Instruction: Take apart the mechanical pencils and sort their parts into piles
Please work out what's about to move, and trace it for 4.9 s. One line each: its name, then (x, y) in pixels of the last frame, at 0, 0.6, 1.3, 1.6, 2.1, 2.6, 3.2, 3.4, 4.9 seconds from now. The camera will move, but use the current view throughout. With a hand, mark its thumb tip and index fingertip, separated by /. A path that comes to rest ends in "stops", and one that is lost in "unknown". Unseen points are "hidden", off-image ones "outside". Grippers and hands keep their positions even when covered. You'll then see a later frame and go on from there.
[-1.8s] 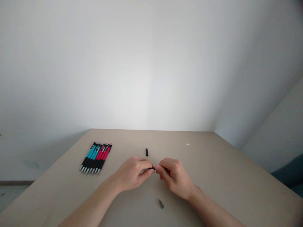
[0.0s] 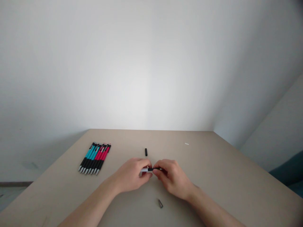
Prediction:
left hand: (150, 173)/(151, 174) (151, 171)/(148, 177) (151, 173)/(149, 175) (147, 172)/(143, 182) (151, 173)/(148, 177) (151, 174)/(144, 179) (150, 173)/(145, 180) (150, 174)/(145, 181) (148, 165)/(143, 172)
right hand: (155, 171)/(155, 174) (154, 170)/(156, 176) (154, 172)/(156, 176) (154, 171)/(163, 183) (154, 171)/(158, 178) (154, 169)/(164, 181) (154, 171)/(161, 182) (154, 171)/(164, 183) (154, 190)/(164, 189)

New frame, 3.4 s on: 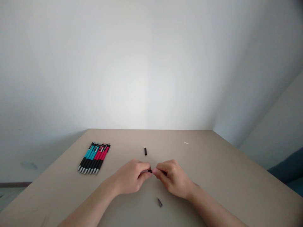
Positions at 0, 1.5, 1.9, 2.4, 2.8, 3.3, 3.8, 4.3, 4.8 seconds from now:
gray and black mechanical pencil: (144, 171) (142, 164) (141, 162) (138, 156) (140, 158) (140, 161) (140, 163) (141, 163) (141, 159)
black rubber grip sleeve: (146, 151) (146, 151) (146, 151) (146, 151) (146, 151) (146, 151) (146, 154) (149, 156) (160, 156)
silver metal cone tip: (160, 202) (160, 202) (157, 199) (153, 186) (154, 184) stops
left hand: (149, 174)/(144, 180) (148, 164)/(143, 172) (146, 162)/(142, 169) (142, 156)/(141, 161) (141, 158)/(148, 152) (143, 161)/(149, 158) (145, 163)/(149, 165) (145, 163)/(149, 167) (150, 159)/(147, 164)
right hand: (154, 170)/(163, 182) (154, 190)/(163, 188) (161, 208)/(161, 203) (158, 189)/(155, 188) (157, 189)/(155, 185) (158, 179)/(156, 182) (165, 159)/(167, 166) (161, 161)/(158, 153) (159, 157)/(157, 157)

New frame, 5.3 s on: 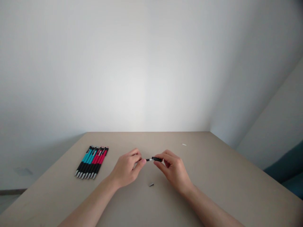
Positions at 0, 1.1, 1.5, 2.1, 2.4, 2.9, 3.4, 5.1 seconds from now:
gray and black mechanical pencil: (141, 161) (143, 163) (145, 161) (160, 160) (158, 160) (156, 158) (157, 158) (145, 159)
black rubber grip sleeve: (157, 159) (157, 161) (156, 154) (165, 148) (165, 149) (163, 148) (163, 148) (147, 146)
left hand: (144, 159)/(141, 168) (143, 163)/(146, 168) (148, 162)/(150, 168) (162, 161)/(164, 165) (161, 159)/(163, 165) (159, 159)/(162, 162) (160, 158)/(163, 165) (143, 147)/(148, 162)
right hand: (156, 162)/(153, 159) (156, 162)/(151, 159) (157, 158)/(153, 157) (163, 152)/(158, 152) (164, 152)/(158, 156) (163, 153)/(157, 155) (161, 155)/(157, 156) unknown

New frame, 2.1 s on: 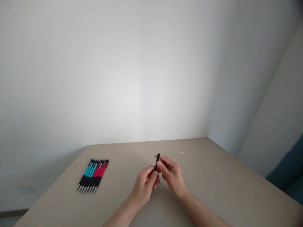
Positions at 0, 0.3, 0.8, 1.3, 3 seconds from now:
gray and black mechanical pencil: (155, 170) (154, 170) (152, 168) (153, 169) (141, 170)
black rubber grip sleeve: (158, 159) (158, 160) (157, 160) (158, 160) (143, 158)
left hand: (158, 171)/(160, 175) (157, 169)/(159, 176) (155, 169)/(159, 172) (156, 168)/(159, 176) (140, 158)/(145, 172)

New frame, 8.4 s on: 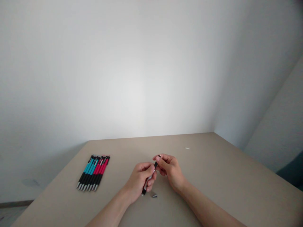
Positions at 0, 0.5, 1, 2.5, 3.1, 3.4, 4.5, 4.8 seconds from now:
gray and black mechanical pencil: (150, 177) (152, 175) (151, 173) (149, 175) (148, 176) (148, 175) (142, 168) (143, 171)
black rubber grip sleeve: (158, 161) (156, 159) (153, 160) (150, 164) (149, 165) (148, 165) (140, 155) (145, 157)
silver metal cone tip: (154, 195) (154, 195) (154, 195) (154, 195) (154, 195) (154, 195) (156, 171) (156, 166)
left hand: (156, 166)/(155, 175) (156, 164)/(160, 162) (154, 166)/(157, 163) (147, 173)/(145, 172) (147, 161)/(152, 164) (147, 162)/(152, 162) (142, 155)/(147, 157) (146, 157)/(150, 157)
right hand: (156, 157)/(154, 162) (154, 160)/(152, 167) (152, 162)/(151, 171) (152, 164)/(147, 174) (150, 168)/(147, 178) (150, 168)/(146, 178) (157, 192)/(157, 195) (155, 168)/(156, 172)

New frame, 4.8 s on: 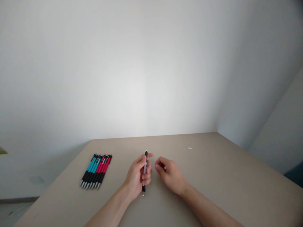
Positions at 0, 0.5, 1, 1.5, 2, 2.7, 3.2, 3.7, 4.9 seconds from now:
gray and black mechanical pencil: (145, 170) (151, 179) (150, 178) (150, 179) (149, 181) (152, 183) (153, 184) (154, 187) (146, 166)
black rubber grip sleeve: (146, 156) (155, 166) (155, 164) (154, 167) (153, 168) (155, 169) (155, 169) (156, 170) (142, 154)
silver metal cone tip: (158, 165) (160, 155) (156, 158) (155, 161) (155, 161) (157, 161) (156, 162) (157, 162) (141, 151)
left hand: (148, 156)/(152, 156) (157, 165)/(158, 172) (156, 164)/(156, 171) (155, 163)/(156, 170) (156, 164)/(156, 172) (156, 164)/(159, 172) (159, 168)/(160, 174) (161, 171)/(158, 176) (145, 154)/(146, 152)
right hand: (157, 167)/(158, 171) (160, 154)/(159, 159) (157, 156)/(157, 162) (155, 158)/(154, 162) (155, 158)/(153, 165) (155, 159)/(156, 166) (155, 160)/(156, 166) (155, 162)/(157, 168) (154, 181)/(142, 175)

